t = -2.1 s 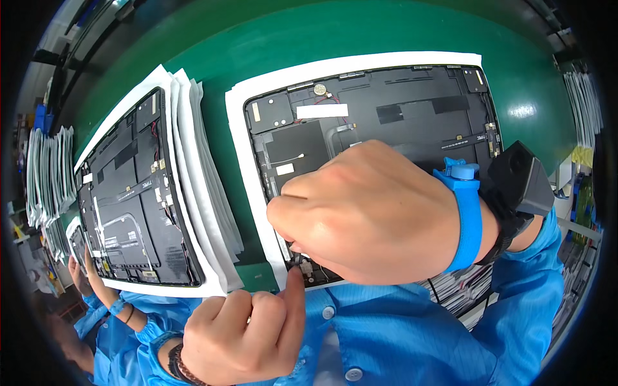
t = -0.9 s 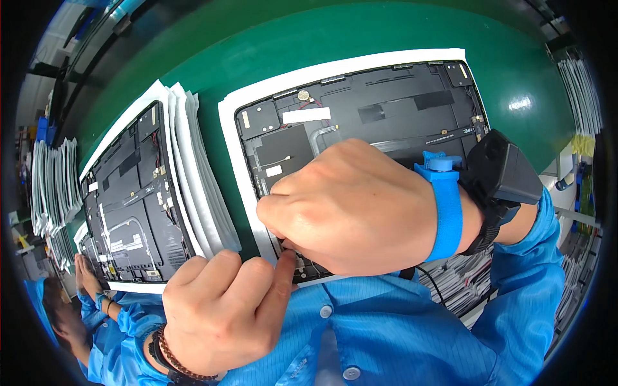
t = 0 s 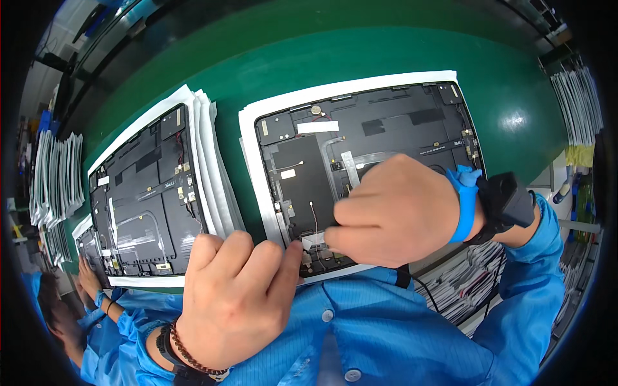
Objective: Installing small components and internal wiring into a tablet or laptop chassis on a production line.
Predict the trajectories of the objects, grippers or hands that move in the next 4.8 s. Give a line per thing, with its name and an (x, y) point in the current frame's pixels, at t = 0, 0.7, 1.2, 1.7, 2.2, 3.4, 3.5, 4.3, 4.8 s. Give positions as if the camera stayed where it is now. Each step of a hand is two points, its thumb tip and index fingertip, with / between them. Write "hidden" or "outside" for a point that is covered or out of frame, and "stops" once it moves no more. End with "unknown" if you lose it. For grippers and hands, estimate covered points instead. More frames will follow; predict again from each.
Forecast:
black tablet chassis on white foam sheet: (367, 164) (367, 164) (367, 164) (367, 164) (367, 164) (357, 153) (356, 151) (390, 198) (379, 147)
left hand: (280, 272)/(288, 250) (303, 287)/(294, 278) (292, 285)/(296, 266) (295, 285)/(300, 263) (224, 242)/(221, 230) (233, 114)/(228, 100) (231, 108)/(227, 97) (183, 172)/(202, 110) (172, 125)/(198, 97)
right hand: (351, 241)/(363, 232) (355, 247)/(337, 231) (353, 250)/(320, 240) (353, 254)/(317, 236) (388, 236)/(344, 216) (433, 168)/(439, 142) (432, 171)/(438, 143) (468, 139)/(474, 103) (512, 112)/(490, 95)

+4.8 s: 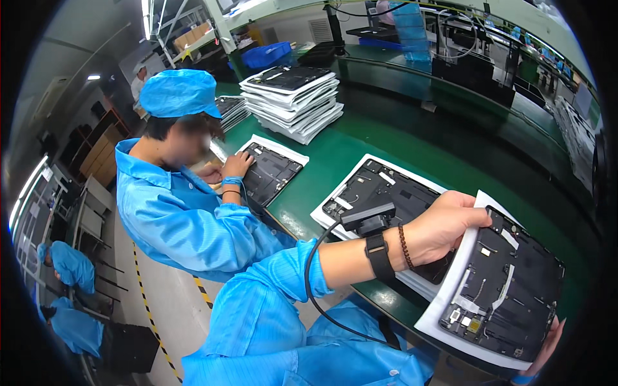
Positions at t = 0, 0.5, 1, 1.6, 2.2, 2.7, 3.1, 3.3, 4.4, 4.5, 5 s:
black tablet chassis on white foam sheet: (502, 289) (476, 258) (426, 211) (422, 198) (421, 176) (404, 211) (405, 194) (407, 200) (400, 217) (403, 218) (410, 215)
left hand: (489, 220)/(496, 220) (431, 199)/(450, 191) (365, 143)/(381, 143) (343, 144)/(363, 138) (364, 124)/(371, 125) (356, 169)/(355, 172) (350, 146)/(353, 146) (351, 149)/(354, 150) (344, 170)/(346, 168) (348, 172)/(349, 169) (354, 265)/(368, 252)
right hand: (553, 321)/(550, 308) (547, 307)/(542, 294) (515, 270)/(511, 256) (504, 262)/(500, 245) (504, 223)/(498, 214) (463, 255)/(461, 248) (465, 240)/(462, 231) (463, 242)/(461, 231) (454, 263)/(457, 243) (455, 263)/(459, 245) (481, 286)/(482, 281)

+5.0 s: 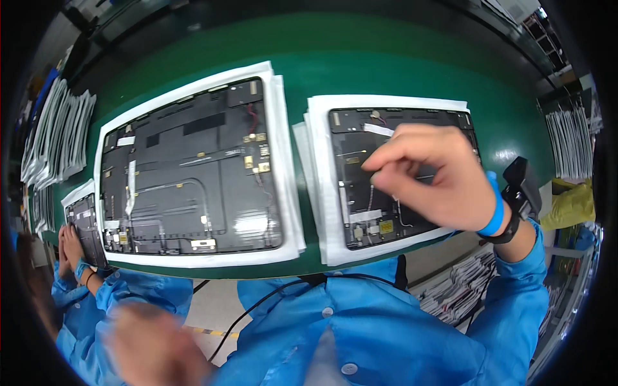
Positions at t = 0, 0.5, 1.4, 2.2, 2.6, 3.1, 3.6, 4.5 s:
left hand: (175, 316)/(164, 299) (347, 269)/(348, 251) (339, 240)/(341, 227) (330, 236)/(340, 224) (342, 242)/(343, 228) (351, 261)/(346, 248) (349, 263)/(344, 250) (351, 270)/(357, 257)
right hand: (379, 177)/(374, 169) (363, 218)/(370, 213) (370, 221)/(368, 210) (360, 220)/(365, 212) (368, 223)/(363, 213) (382, 238)/(386, 224) (386, 235)/(365, 213) (384, 233)/(366, 220)

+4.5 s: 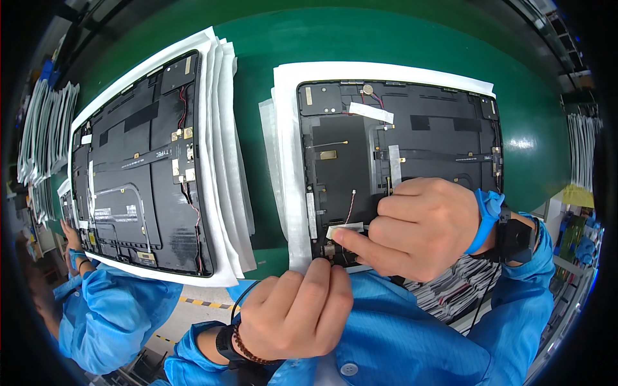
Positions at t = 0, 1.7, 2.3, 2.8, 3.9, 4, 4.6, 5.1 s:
left hand: (324, 281)/(332, 269) (313, 268)/(325, 239) (317, 267)/(325, 240) (313, 270)/(324, 248) (318, 269)/(325, 260) (319, 269)/(325, 260) (322, 262)/(326, 248) (326, 263)/(328, 249)
right hand: (369, 243)/(345, 229) (365, 232)/(348, 211) (343, 230)/(339, 218) (341, 228)/(341, 220) unknown

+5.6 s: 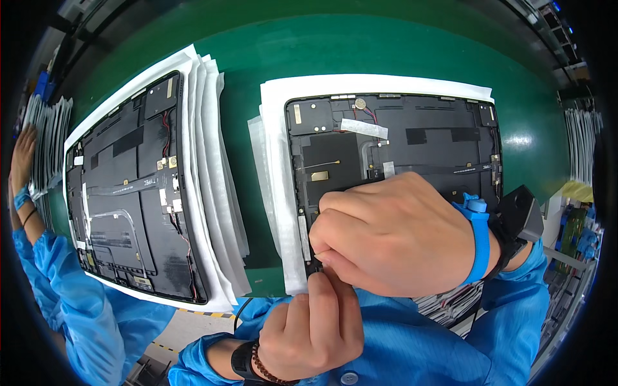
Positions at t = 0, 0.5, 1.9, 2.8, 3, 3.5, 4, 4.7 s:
left hand: (321, 278)/(322, 268) (318, 279)/(322, 271) (324, 283)/(327, 279) (324, 280)/(324, 267) (324, 281)/(326, 272) (325, 284)/(326, 276) (321, 279)/(323, 268) (320, 284)/(311, 275)
right hand: (337, 248)/(341, 240) (334, 250)/(338, 240) (335, 247)/(343, 238) (339, 250)/(343, 241) (341, 248)/(343, 239) (338, 250)/(339, 240) (337, 247)/(334, 235) (337, 242)/(330, 231)

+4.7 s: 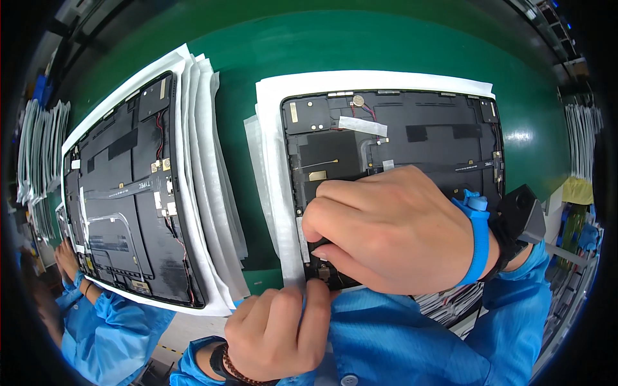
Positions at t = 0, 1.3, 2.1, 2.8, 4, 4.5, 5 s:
left hand: (320, 287)/(311, 277) (285, 309)/(306, 270) (308, 296)/(313, 262) (300, 292)/(309, 256) unknown
right hand: (337, 243)/(330, 233) (329, 243)/(339, 228) (340, 238)/(342, 232) (375, 262)/(344, 245) (528, 125)/(525, 125) (509, 115)/(512, 106) (509, 119)/(512, 109)

